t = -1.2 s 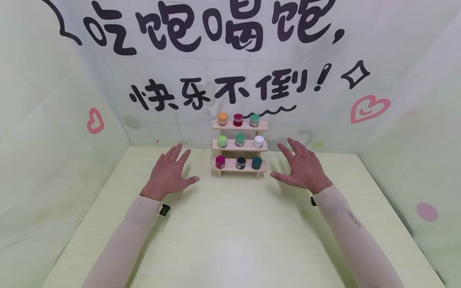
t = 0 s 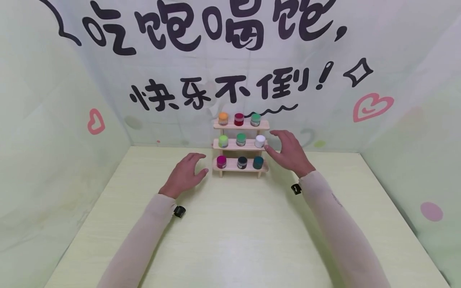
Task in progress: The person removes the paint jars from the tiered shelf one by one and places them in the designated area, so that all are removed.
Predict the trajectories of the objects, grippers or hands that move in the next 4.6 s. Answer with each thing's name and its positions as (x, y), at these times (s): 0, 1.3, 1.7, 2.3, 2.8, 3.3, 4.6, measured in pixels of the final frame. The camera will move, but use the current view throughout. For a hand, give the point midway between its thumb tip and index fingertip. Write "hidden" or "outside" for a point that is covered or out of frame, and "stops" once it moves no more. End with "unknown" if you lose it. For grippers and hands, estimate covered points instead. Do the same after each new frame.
green-lidded paint jar: (256, 119) (255, 119) (254, 119) (256, 121) (263, 125) (268, 130) (242, 166)
left hand: (207, 164) (217, 163) stops
right hand: (269, 139) (256, 118) (254, 118) (256, 119) (263, 122) (270, 128) (242, 165)

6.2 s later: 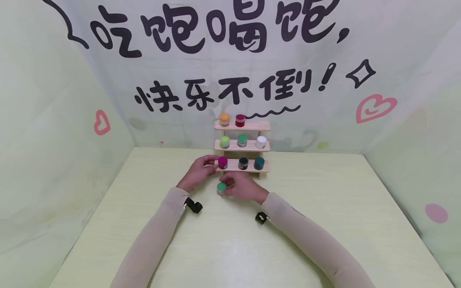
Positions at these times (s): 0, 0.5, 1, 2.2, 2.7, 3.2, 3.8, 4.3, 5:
red-lidded paint jar: (240, 120) (240, 120) (240, 120) (240, 120) (241, 121) (245, 127) (247, 140) (244, 155) (243, 177)
right hand: (221, 188) (224, 181) (231, 160) (242, 117) (240, 117) (244, 124) (244, 140) (242, 155) (241, 178)

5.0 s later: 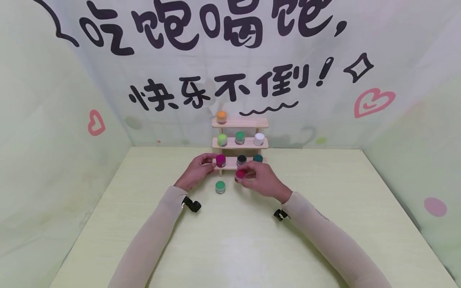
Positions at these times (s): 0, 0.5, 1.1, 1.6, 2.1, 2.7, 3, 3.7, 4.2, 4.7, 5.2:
red-lidded paint jar: (241, 175) (239, 184) stops
orange-lidded paint jar: (222, 117) (222, 117) (222, 117) (222, 117) (222, 117) (222, 117) (222, 117) (222, 117) (223, 118) (230, 122) (239, 132)
right hand: (239, 177) (238, 186) (238, 189) (237, 183) (235, 169) (229, 140) (228, 127) (223, 115) (222, 116) (229, 121) (238, 130)

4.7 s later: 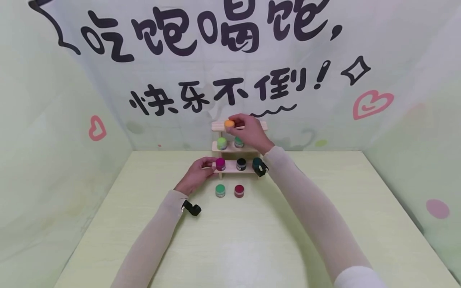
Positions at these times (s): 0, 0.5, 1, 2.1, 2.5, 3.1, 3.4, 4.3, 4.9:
orange-lidded paint jar: (229, 126) (238, 135) (244, 147) (257, 169) (259, 179) (259, 190) stops
right hand: (228, 124) (237, 133) (243, 147) (257, 170) (258, 181) (258, 191) (258, 191) (259, 172) (261, 148)

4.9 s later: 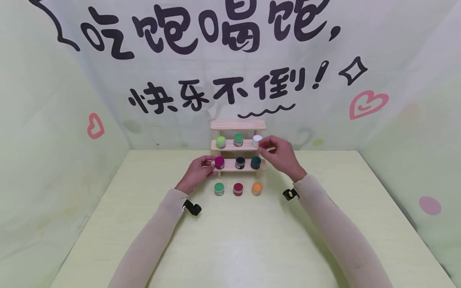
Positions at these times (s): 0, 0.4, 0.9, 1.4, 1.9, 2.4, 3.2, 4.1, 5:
white paint jar: (257, 141) (257, 141) (257, 140) (257, 144) (257, 149) (255, 155) (243, 174) (225, 194) (220, 205)
right hand: (260, 147) (261, 136) (257, 138) (256, 143) (256, 147) (254, 155) (241, 173) (224, 196) (218, 208)

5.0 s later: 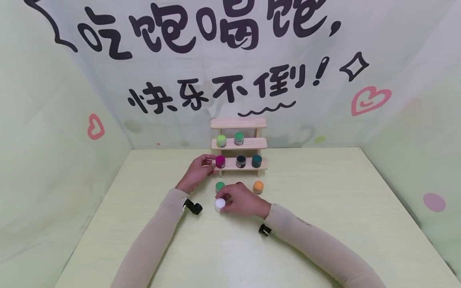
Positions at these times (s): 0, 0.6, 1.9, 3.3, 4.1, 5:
green-lidded paint jar: (239, 138) (239, 138) (239, 138) (239, 138) (243, 147) (242, 170)
right hand: (219, 207) (220, 204) (233, 157) (238, 136) (242, 146) (239, 170)

